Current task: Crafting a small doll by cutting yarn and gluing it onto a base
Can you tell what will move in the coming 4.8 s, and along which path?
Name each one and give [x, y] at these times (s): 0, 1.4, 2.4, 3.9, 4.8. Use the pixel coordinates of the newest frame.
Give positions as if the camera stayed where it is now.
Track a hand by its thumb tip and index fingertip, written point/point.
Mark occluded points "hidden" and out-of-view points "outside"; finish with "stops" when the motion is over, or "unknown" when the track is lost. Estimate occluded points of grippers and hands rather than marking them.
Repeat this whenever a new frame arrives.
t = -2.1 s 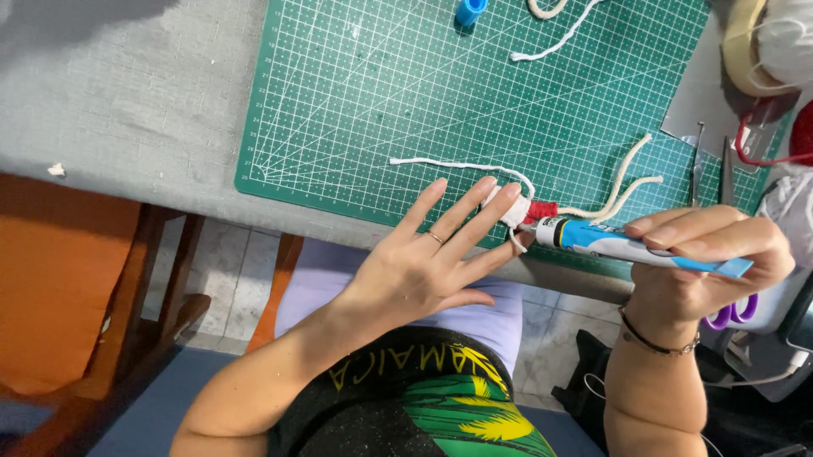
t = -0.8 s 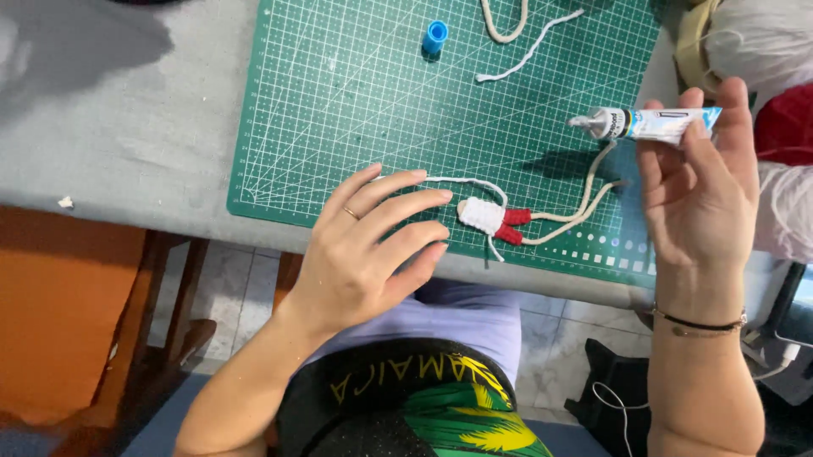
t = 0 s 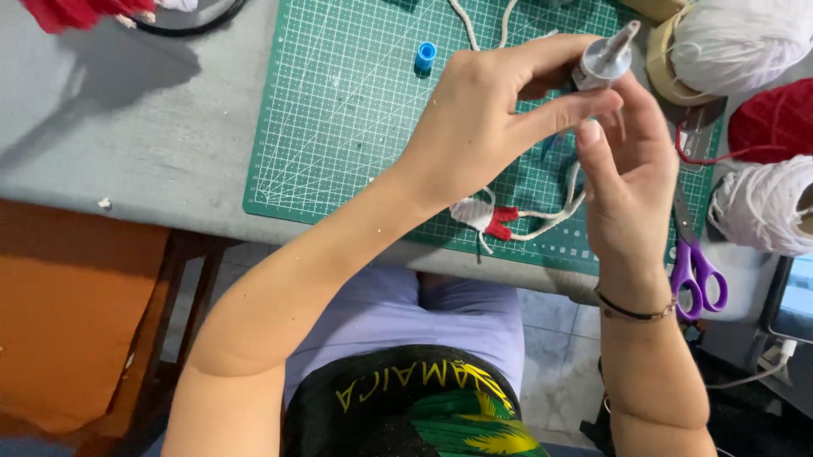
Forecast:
blue and white glue tube: [597, 69] [388, 99] stops
small red and white yarn doll: [486, 217] [493, 205] stops
short white yarn piece: hidden [446, 170] [499, 244] [499, 257] [495, 262]
left hand: [608, 102]/[614, 61] [470, 219]/[488, 203] [464, 217]/[490, 201] [468, 238]/[483, 206] [469, 231]/[494, 203]
right hand: [585, 127]/[598, 72] [496, 185]/[506, 182] [512, 236]/[513, 239] [502, 243]/[513, 245] [502, 239]/[510, 245]

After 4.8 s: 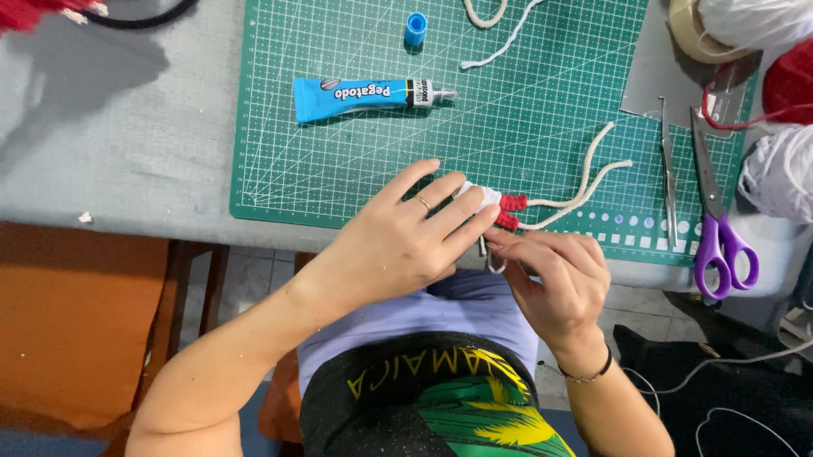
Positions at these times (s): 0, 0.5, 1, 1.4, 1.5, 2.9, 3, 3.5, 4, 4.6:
small red and white yarn doll: [495, 206] [494, 208] [496, 213] [492, 212] [493, 213] [490, 195] [497, 198] [506, 197] [493, 184] [488, 187]
purple-handled scissors: [714, 216] [714, 216] [714, 216] [714, 216] [714, 216] [638, 284] [637, 286] [641, 288] [616, 223] [573, 191]
short white yarn piece: [494, 267] [494, 268] [539, 218] [538, 142] [539, 142] [518, 183] [518, 183] [519, 175] [538, 131] [544, 142]
left hand: [464, 235]/[490, 206] [477, 215]/[483, 204] [507, 213]/[507, 194] [512, 171]/[511, 156] [509, 169]/[509, 152] [476, 202]/[476, 217] [482, 189]/[495, 204] [509, 188]/[491, 202] [528, 150]/[525, 126] [538, 153]/[536, 132]
right hand: [502, 241]/[510, 247] [501, 241]/[508, 248] [521, 205]/[557, 186] [742, 224]/[759, 205] [732, 255]/[739, 237] [625, 341]/[671, 304] [625, 342]/[673, 305] [627, 342]/[673, 301] [597, 278]/[655, 231] [557, 244]/[612, 186]

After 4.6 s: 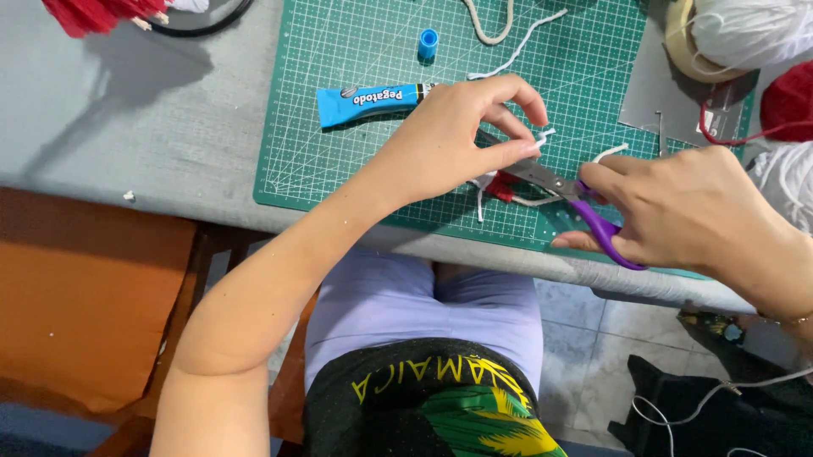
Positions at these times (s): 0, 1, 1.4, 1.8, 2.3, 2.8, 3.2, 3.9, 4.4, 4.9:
blue and white glue tube: [379, 102] [379, 102] [379, 102] [399, 104] [565, 189] [630, 174] [583, 159] [547, 143] [538, 141] [532, 143]
purple-handled scissors: [574, 193] [649, 196] [729, 195] [652, 122] stops
short white yarn piece: [542, 138] [554, 71] outside [479, 9] [479, 9] [479, 9] [479, 9] hidden hidden hidden
left hand: [536, 148]/[535, 129] [564, 65]/[559, 50] [479, 8]/outside [413, 120]/[418, 83] [546, 153]/[572, 119] [453, 180]/[454, 145] [482, 181]/[483, 151] [480, 178]/[472, 156] stops
right hand: [559, 244]/[614, 191] [625, 239]/[686, 219] [715, 255]/[741, 194] [697, 233]/[721, 209] [573, 228]/[645, 213] [705, 194]/[709, 174] [660, 172]/[672, 175] [616, 162]/[640, 160] [602, 158]/[624, 157] [598, 159]/[625, 157]

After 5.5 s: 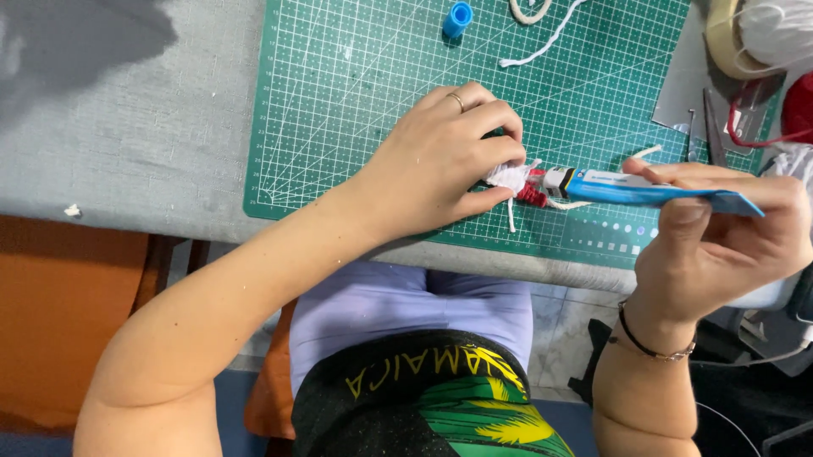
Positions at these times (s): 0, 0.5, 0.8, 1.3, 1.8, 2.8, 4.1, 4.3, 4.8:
blue and white glue tube: [638, 189] [638, 188] [631, 188] [632, 193] [618, 201] [622, 211] stops
right hand: [687, 197]/[696, 185] [683, 194]/[689, 179] [674, 195]/[688, 182] [672, 200]/[687, 188] [662, 208]/[670, 200] [668, 221]/[679, 211] [660, 217]/[661, 205] [665, 215]/[672, 204] [660, 218]/[660, 204]

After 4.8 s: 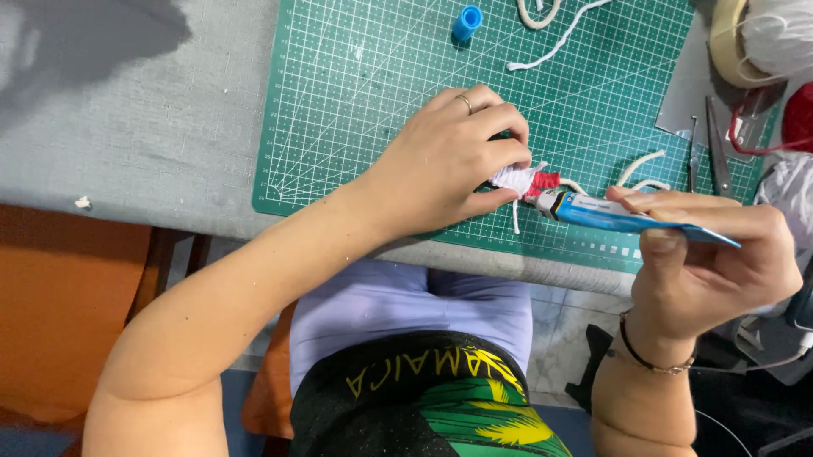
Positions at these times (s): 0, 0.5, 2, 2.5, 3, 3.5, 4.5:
blue and white glue tube: [620, 215] [622, 209] [722, 158] [598, 31] [430, 106] [395, 97] [395, 97]
left hand: [515, 194]/[513, 165] [515, 193]/[513, 164] [519, 205]/[524, 157] [613, 116]/[620, 60] [424, 117]/[425, 91] [534, 178]/[511, 171] [520, 170]/[512, 179]
right hand: [663, 222]/[662, 209] [664, 216]/[670, 205] [806, 174]/outside [648, 141]/[664, 85] [549, 175]/[559, 156] [540, 160]/[560, 158] [541, 181]/[546, 183]

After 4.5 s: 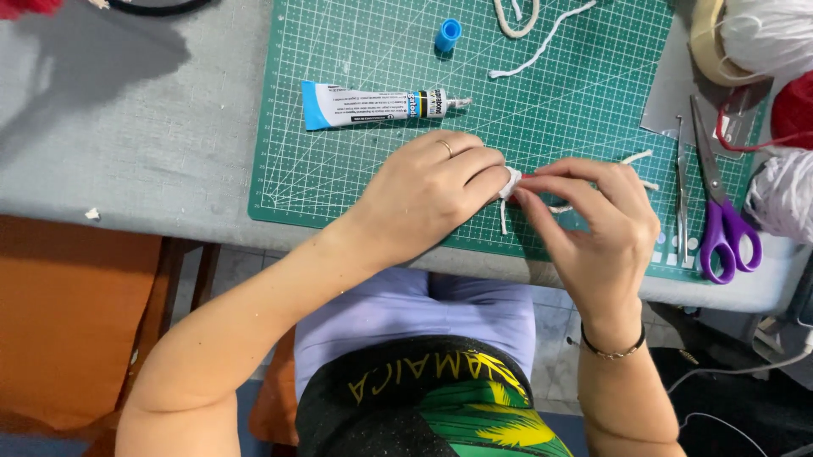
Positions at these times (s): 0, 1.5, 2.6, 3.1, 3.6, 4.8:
small red and white yarn doll: [509, 183] [516, 182] [517, 183] [524, 185] stops
left hand: [501, 170]/[494, 179] [500, 200]/[511, 199] [492, 219]/[508, 201] [485, 216]/[520, 183] [477, 223]/[518, 187] [473, 229]/[514, 194]
right hand: [522, 180]/[527, 182] [533, 205]/[518, 188] [553, 210]/[519, 189] [557, 209]/[517, 193] [528, 205]/[520, 201] [506, 223]/[520, 217]

